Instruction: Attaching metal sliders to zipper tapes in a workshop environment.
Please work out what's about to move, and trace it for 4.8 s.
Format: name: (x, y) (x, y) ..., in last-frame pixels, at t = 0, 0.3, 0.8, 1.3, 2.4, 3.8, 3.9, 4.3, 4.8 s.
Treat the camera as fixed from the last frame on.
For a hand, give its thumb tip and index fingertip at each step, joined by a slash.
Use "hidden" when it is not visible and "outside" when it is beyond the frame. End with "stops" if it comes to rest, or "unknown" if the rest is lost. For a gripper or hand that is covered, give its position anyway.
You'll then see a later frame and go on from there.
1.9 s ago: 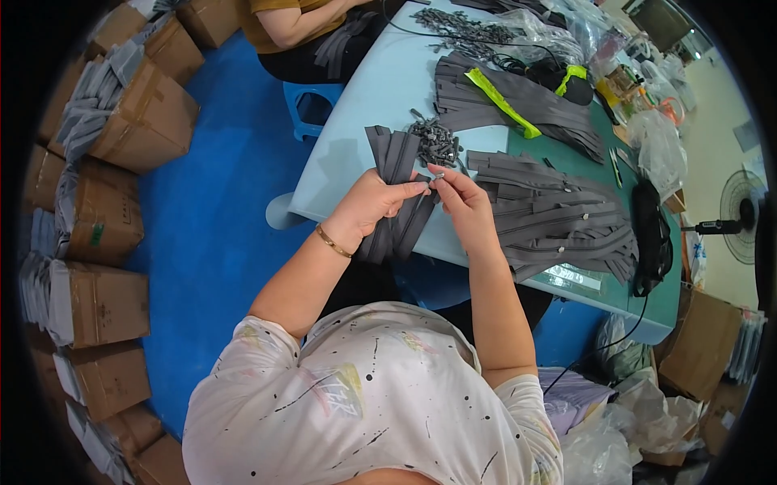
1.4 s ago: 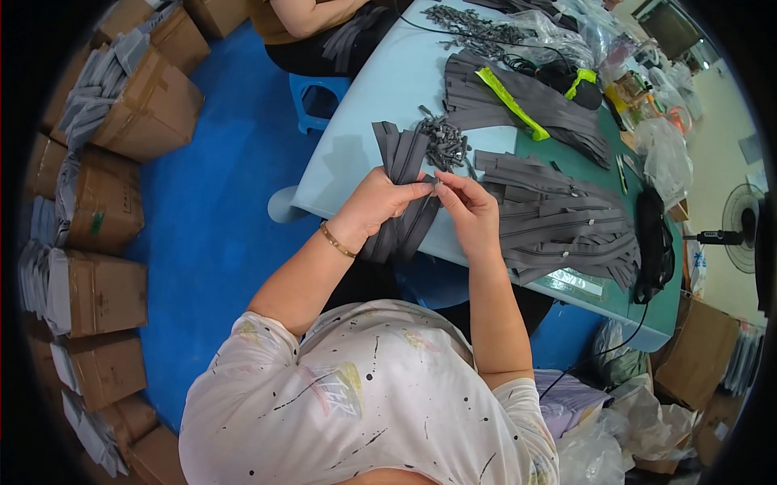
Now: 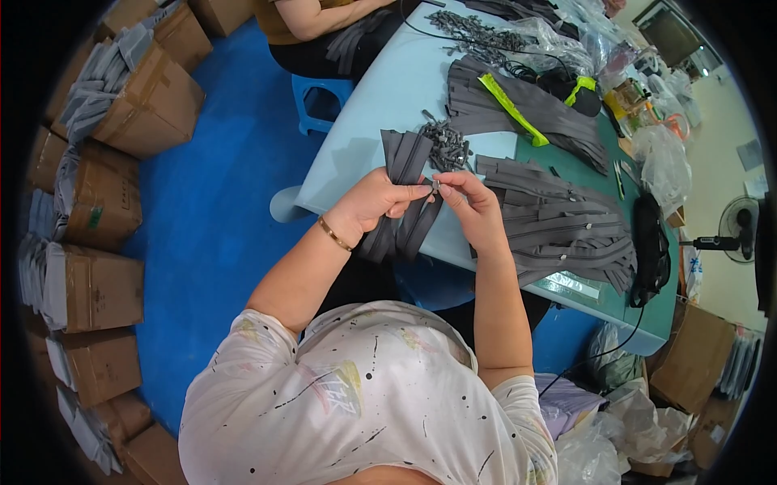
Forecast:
bundle of grey zipper tapes: (399, 182) (395, 177) (394, 174) (399, 175) (404, 178) (412, 186) stops
metal zipper slider: (435, 187) (430, 176) (423, 160) (433, 169) (436, 187) (447, 190) stops
left hand: (426, 187)/(428, 188) (418, 176)/(419, 175) (418, 162)/(427, 149) (425, 174)/(437, 163) (433, 190)/(441, 177) (438, 197)/(437, 201) (439, 197)/(437, 201) (442, 208)/(429, 214) (438, 209)/(429, 213)
right hand: (443, 190)/(437, 180) (431, 192)/(441, 161) (455, 186)/(454, 177) (446, 184)/(447, 178) (443, 195)/(447, 189) (450, 202)/(447, 183) (450, 201)/(447, 183) (448, 202)/(448, 183) (444, 205)/(445, 187)

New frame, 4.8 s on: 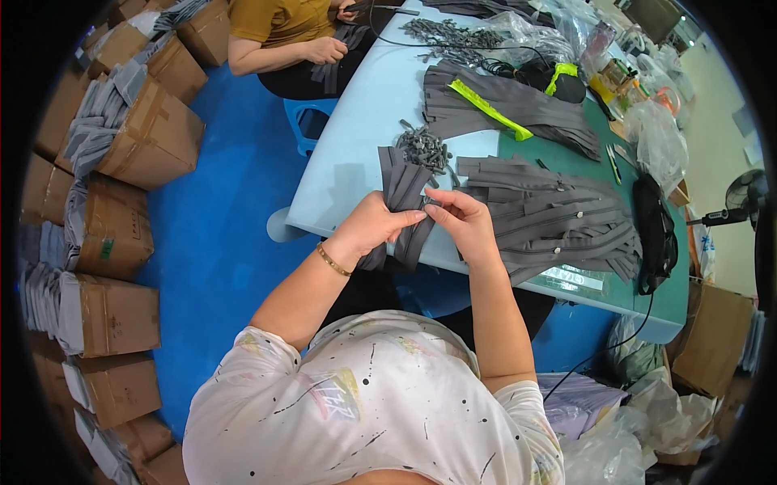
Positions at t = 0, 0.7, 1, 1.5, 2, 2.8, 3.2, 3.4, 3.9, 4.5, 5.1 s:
bundle of grey zipper tapes: (399, 198) (400, 203) (399, 206) (397, 204) (392, 204) (390, 203) (386, 204) (383, 205) (383, 194) (437, 203) (457, 193)
grey zipper tape: (413, 242) (410, 246) (409, 249) (408, 248) (405, 247) (405, 249) (405, 249) (403, 249) (407, 239) (443, 242) (562, 194)
metal zipper slider: (426, 200) (425, 199) (423, 201) (422, 202) (419, 201) (415, 205) (415, 205) (411, 204) (414, 205) hidden hidden
left hand: (422, 215)/(414, 220) (422, 218)/(415, 224) (421, 214)/(416, 221) (420, 214)/(416, 219) (414, 214)/(413, 219) (411, 214)/(410, 223) (412, 215)/(409, 221) (408, 213)/(405, 220) (410, 214)/(412, 204) (457, 227)/(463, 209) (508, 187)/(509, 183)
right hand: (429, 211)/(428, 192) (427, 209)/(425, 199) (426, 210)/(427, 201) (423, 212)/(423, 204) (424, 209)/(426, 201) (418, 214)/(421, 203) (419, 216)/(419, 202) (416, 216)/(414, 202) (424, 214)/(421, 205) (465, 213)/(461, 212) (636, 198)/(654, 205)

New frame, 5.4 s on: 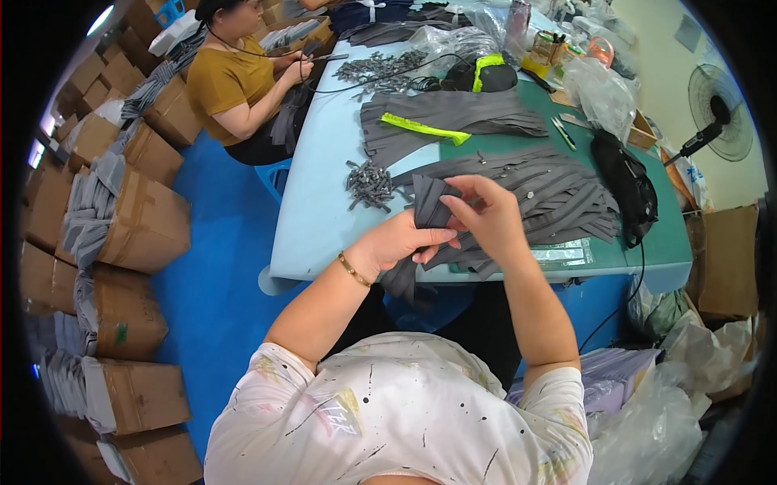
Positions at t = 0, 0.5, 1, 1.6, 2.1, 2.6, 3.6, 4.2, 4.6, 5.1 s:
bundle of grey zipper tapes: (420, 228) (335, 250) (357, 278) (336, 230) (355, 218) (358, 224) (358, 226) (351, 224) (334, 224) (338, 222)
grey zipper tape: (430, 216) (382, 251) (375, 279) (354, 260) (373, 251) (376, 258) stops
metal zipper slider: hidden hidden hidden (378, 198) (379, 204) (388, 217) (387, 221) (379, 215) (355, 202) (362, 211)
left hand: (452, 234)/(459, 231) (333, 232)/(352, 240) (374, 266)/(369, 252) (345, 216)/(354, 222) (370, 209)/(378, 209) (375, 220)/(381, 219) (378, 225)/(381, 229) (373, 223)/(374, 224) (351, 211)/(353, 202) (356, 215)/(362, 202)
right hand: (448, 204)/(451, 188) (433, 216)/(434, 207) (380, 251)/(377, 245) (385, 197)/(382, 192) (383, 205)/(378, 197) (390, 210)/(388, 206) (393, 216)/(382, 215) (388, 219)/(383, 198) (377, 222)/(379, 206) (370, 217)/(373, 216)

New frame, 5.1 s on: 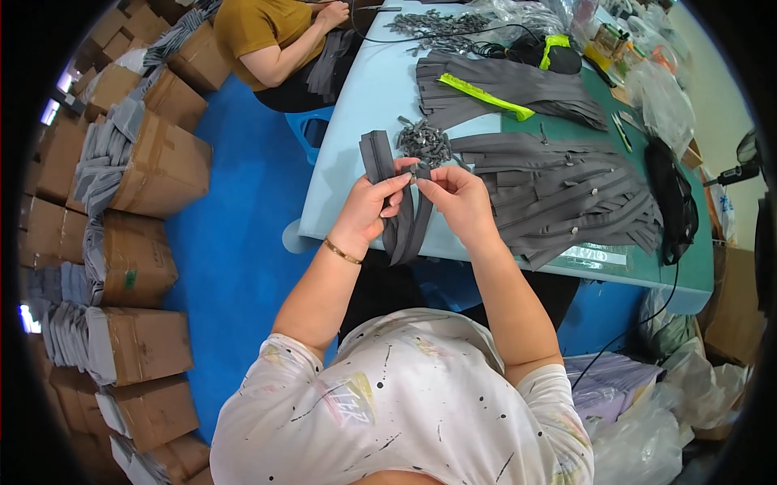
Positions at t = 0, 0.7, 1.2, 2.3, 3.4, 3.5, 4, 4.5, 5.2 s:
bundle of grey zipper tapes: (384, 182) (382, 182) (391, 184) (398, 186) (407, 195) (408, 195) (402, 197) (403, 196) (487, 161)
grey zipper tape: (415, 227) (415, 230) (417, 230) (422, 229) (420, 235) (421, 234) (418, 237) (414, 237) (477, 218)
metal zipper slider: (413, 173) (415, 181) (424, 186) hidden (433, 192) (433, 191) (429, 196) (426, 197) (525, 160)
left hand: (406, 177)/(413, 163) (408, 186)/(417, 175) (415, 192)/(422, 180) (424, 191)/(421, 192) (431, 204)/(429, 200) (432, 208)/(431, 203) (429, 206)/(427, 204) (426, 208)/(425, 204) (522, 168)/(516, 159)
right hand: (422, 181)/(424, 180) (426, 195)/(431, 198) (429, 195)/(433, 196) unknown

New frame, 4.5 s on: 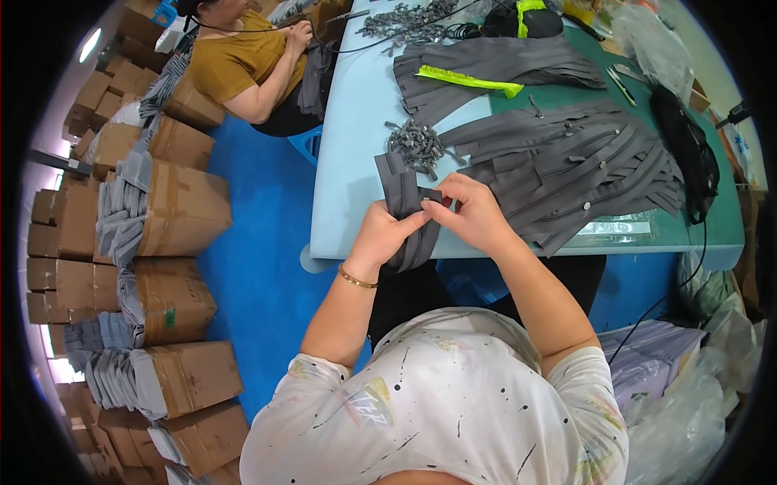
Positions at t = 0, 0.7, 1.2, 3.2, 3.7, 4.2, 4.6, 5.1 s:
bundle of grey zipper tapes: (403, 204) (473, 154) (482, 170) (347, 226) (383, 201) (397, 199) stops
grey zipper tape: (421, 242) (474, 216) (550, 139) hidden hidden hidden hidden hidden
grey zipper tape: hidden hidden hidden (385, 236) (404, 238) (416, 237) stops
metal zipper slider: (426, 200) (513, 144) (533, 157) hidden hidden hidden hidden hidden
metal zipper slider: hidden hidden hidden hidden (445, 159) (433, 185) stops
left hand: (427, 212)/(428, 207) (511, 155)/(504, 145) (526, 165)/(521, 146) (379, 222)/(377, 210) (399, 188)/(404, 188) (418, 191)/(422, 188) stops
right hand: (431, 206)/(431, 198) (521, 139)/(518, 130) (631, 94)/(628, 92) (439, 174)/(437, 162) (442, 165)/(448, 155) (436, 191)/(431, 177) stops

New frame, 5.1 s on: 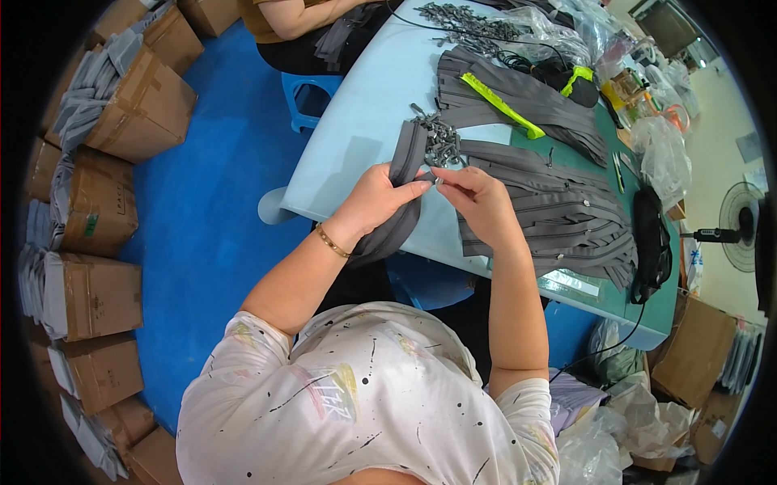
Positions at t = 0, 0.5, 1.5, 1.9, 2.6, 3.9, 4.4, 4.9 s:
bundle of grey zipper tapes: (401, 182) (386, 169) (389, 174) (398, 179) (396, 181) (405, 196) stops
grey zipper tape: (401, 226) (403, 217) (407, 227) (409, 226) (412, 226) (417, 231) (409, 230) (408, 232)
metal zipper slider: (437, 181) (427, 162) (423, 179) (431, 187) (434, 186) (430, 191) stops
left hand: (426, 187)/(425, 182) (413, 169)/(413, 164) (413, 181)/(424, 171) (426, 189)/(432, 176) (423, 185)/(419, 187) (431, 207)/(422, 213) (425, 203)/(419, 209) (418, 209)/(420, 211)
right hand: (443, 191)/(439, 170) (429, 177)/(428, 161) (430, 186)/(428, 186) (434, 196)/(435, 180) (435, 197)/(434, 177) (433, 204)/(431, 182) (433, 204)/(431, 183) (432, 207)/(430, 189)

